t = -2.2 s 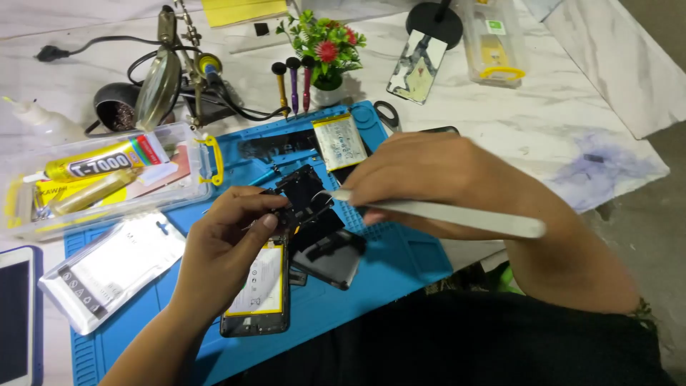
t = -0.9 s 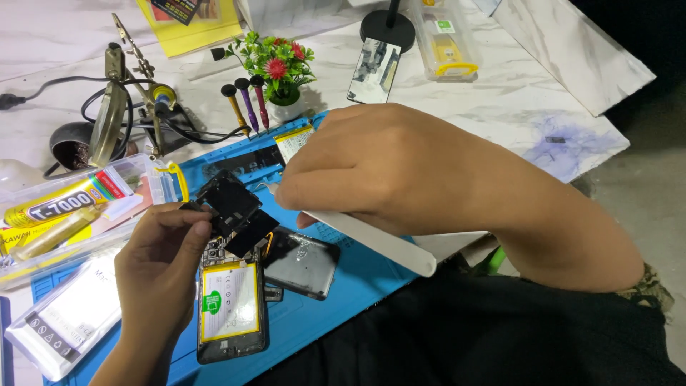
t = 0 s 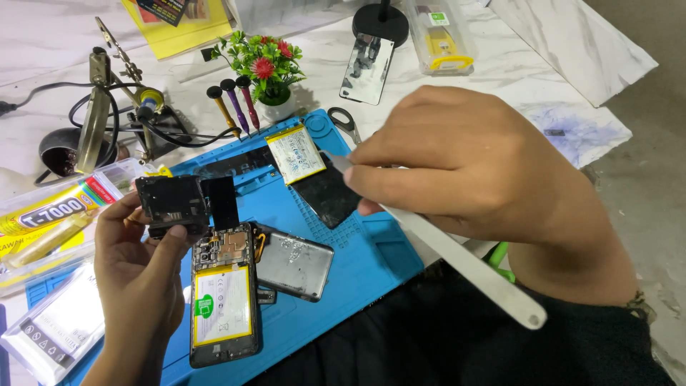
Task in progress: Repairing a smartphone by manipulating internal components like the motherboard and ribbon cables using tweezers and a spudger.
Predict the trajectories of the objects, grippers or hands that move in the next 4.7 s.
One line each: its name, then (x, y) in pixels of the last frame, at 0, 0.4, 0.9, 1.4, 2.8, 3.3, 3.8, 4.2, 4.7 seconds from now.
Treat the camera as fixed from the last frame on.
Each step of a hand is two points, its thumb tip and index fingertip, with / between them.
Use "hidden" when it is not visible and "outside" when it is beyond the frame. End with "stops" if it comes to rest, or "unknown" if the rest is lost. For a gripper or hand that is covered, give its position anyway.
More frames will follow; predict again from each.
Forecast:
curved metal tweezers: (434, 236) (555, 182) (563, 164) (510, 170) (331, 293) (329, 301) (331, 298) (319, 300) (338, 272)
black phone motherboard cover: (175, 206) (174, 204) (174, 204) (185, 205) (264, 233) (257, 233) (252, 229) (251, 232) (264, 245)
left hand: (179, 233)/(142, 198) (180, 234)/(143, 202) (166, 227)/(140, 202) (175, 226)/(152, 202) (248, 252)/(247, 241) (244, 251)/(243, 238) (243, 251)/(238, 236) (244, 252)/(237, 236) (253, 261)/(252, 244)
right hand: (368, 174)/(358, 185) (486, 177)/(493, 159) (519, 156)/(520, 149) (482, 155)/(478, 149) (297, 279)/(297, 279) (301, 276)/(297, 286) (307, 274)/(296, 276) (291, 275)/(284, 280) (287, 267)/(290, 281)

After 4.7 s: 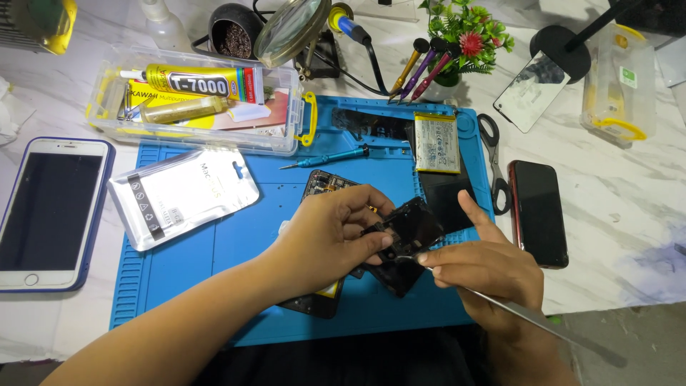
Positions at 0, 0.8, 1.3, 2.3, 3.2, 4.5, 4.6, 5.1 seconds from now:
curved metal tweezers: (512, 308) (502, 314) (507, 315) (533, 296) (506, 281) (492, 251) (485, 251) (498, 220)
black phone motherboard cover: (407, 229) (409, 212) (408, 215) (406, 219) (398, 207) (387, 179) (387, 180) (378, 171)
left hand: (390, 239)/(392, 221) (389, 224)/(388, 203) (391, 227)/(391, 207) (389, 228)/(388, 209) (381, 217)/(381, 196) (367, 195)/(362, 173) (368, 196)/(363, 174) (364, 187)/(358, 162)
right hand: (447, 271)/(436, 283) (451, 275)/(449, 278) (447, 271)/(440, 278) (448, 278)/(452, 269) (425, 247)/(423, 264) (412, 235)/(417, 231) (409, 235)/(414, 231) (421, 226)/(420, 223)

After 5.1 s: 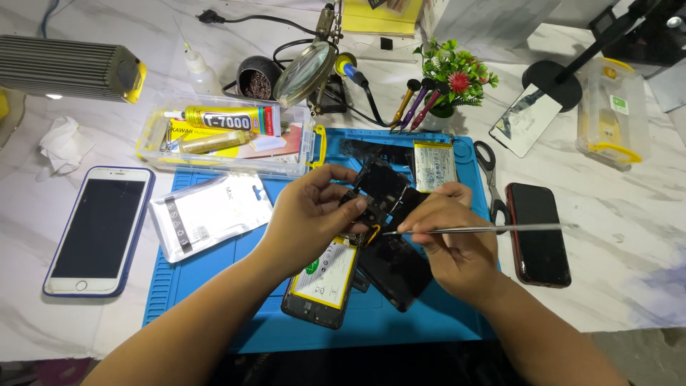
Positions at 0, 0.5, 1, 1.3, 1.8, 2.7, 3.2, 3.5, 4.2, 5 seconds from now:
curved metal tweezers: (477, 229) (474, 245) (461, 222) (461, 207) (492, 240) (473, 223) (453, 203) (474, 218) (472, 257) (507, 280)
black phone motherboard cover: (377, 191) (381, 193) (384, 200) (386, 201) (380, 188) (384, 195) (379, 191) (364, 171) (376, 183) (376, 182)
left hand: (364, 205)/(360, 183) (365, 209)/(361, 187) (367, 212)/(365, 193) (371, 213)/(365, 195) (365, 202)/(361, 183) (370, 209)/(363, 192) (363, 200)/(356, 184) (350, 182)/(343, 168) (363, 198)/(357, 179) (363, 198)/(355, 180)
right hand: (410, 235)/(411, 234) (403, 230)/(406, 222) (403, 225)/(408, 228) (405, 222)/(409, 226) (421, 229)/(420, 225) (415, 222)/(414, 225) (403, 229)/(404, 231) (413, 227)/(413, 228) (408, 231)/(411, 230) (440, 228)/(446, 228)

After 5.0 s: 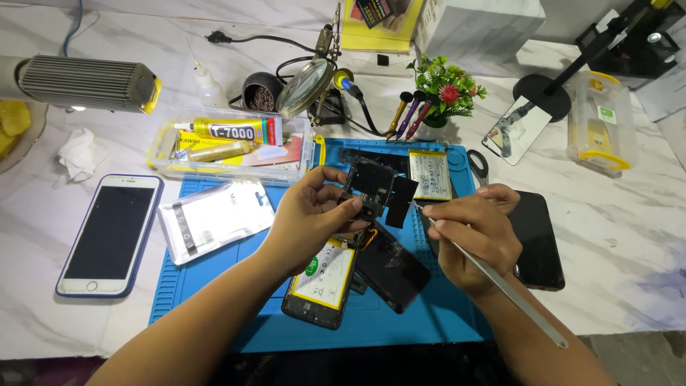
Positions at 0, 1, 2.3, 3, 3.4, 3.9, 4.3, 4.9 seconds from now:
curved metal tweezers: (491, 273) (460, 272) (454, 279) (475, 228) (465, 229) (464, 233) (458, 228) (456, 223)
black phone motherboard cover: (370, 186) (365, 192) (360, 189) (337, 245) stops
left hand: (358, 201)/(351, 184) (367, 211)/(357, 196) (364, 205)/(344, 200) (331, 209)/(329, 184) (73, 181)/(71, 195) outside outside outside
right hand: (428, 225)/(434, 226) (403, 231)/(406, 234) (414, 237)/(411, 234) (431, 209)/(446, 192) (423, 210)/(435, 193) (417, 209)/(428, 199) (421, 214)/(431, 192) (417, 211)/(432, 189)

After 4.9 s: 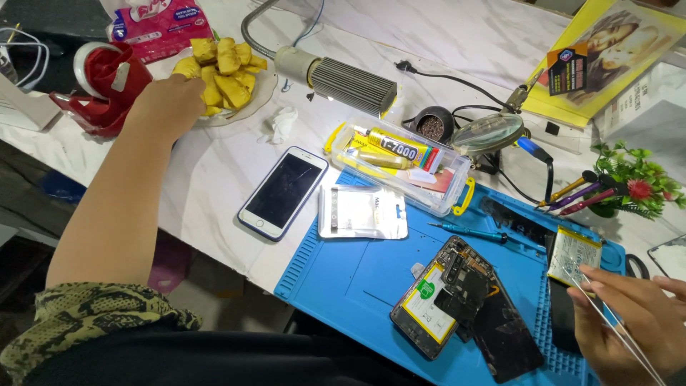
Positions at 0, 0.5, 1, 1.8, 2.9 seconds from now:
curved metal tweezers: (615, 326) (626, 331) (625, 329) (637, 337) (649, 347)
piece of yellow fried snack: hidden (196, 96) (178, 94) hidden hidden
left hand: (187, 125)/(197, 102) (191, 103)/(185, 104) (175, 107)/(169, 96) outside (202, 102)/(205, 99)
right hand: (567, 293)/(597, 279) (578, 302)/(603, 286) (578, 290)/(605, 281) (583, 290)/(607, 288) (586, 299)/(617, 293)

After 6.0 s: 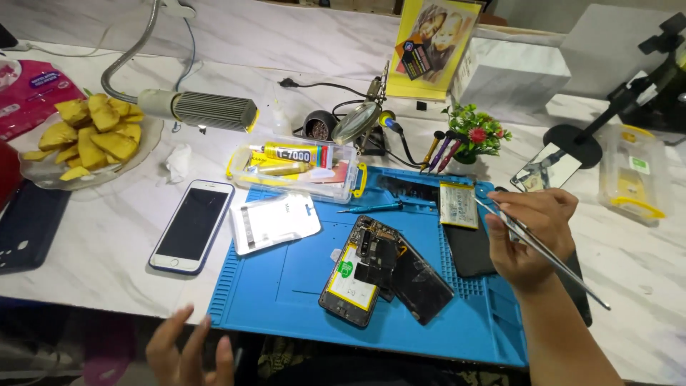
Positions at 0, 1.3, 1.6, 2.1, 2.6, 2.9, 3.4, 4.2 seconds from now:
curved metal tweezers: (541, 251) (518, 244) (508, 247) (498, 257) (489, 253) (472, 260) (460, 252) (466, 253)
black phone motherboard cover: (376, 253) (376, 253) (376, 253) (376, 253) (376, 253) (381, 254) (383, 254) (395, 232)
left hand: (228, 341)/(197, 322) (320, 216)/(316, 194) (295, 173)/(285, 166) (186, 166)/(184, 166) (315, 221)/(311, 210) (383, 265)/(364, 224) (375, 265)/(378, 224) (386, 222)/(387, 212)
right hand: (492, 213)/(504, 210) (454, 216)/(463, 207) (454, 222)/(461, 217) (445, 229)/(456, 221) (441, 225)/(447, 222) (429, 233)/(436, 230) (414, 221)/(416, 220) (435, 229)/(438, 217)

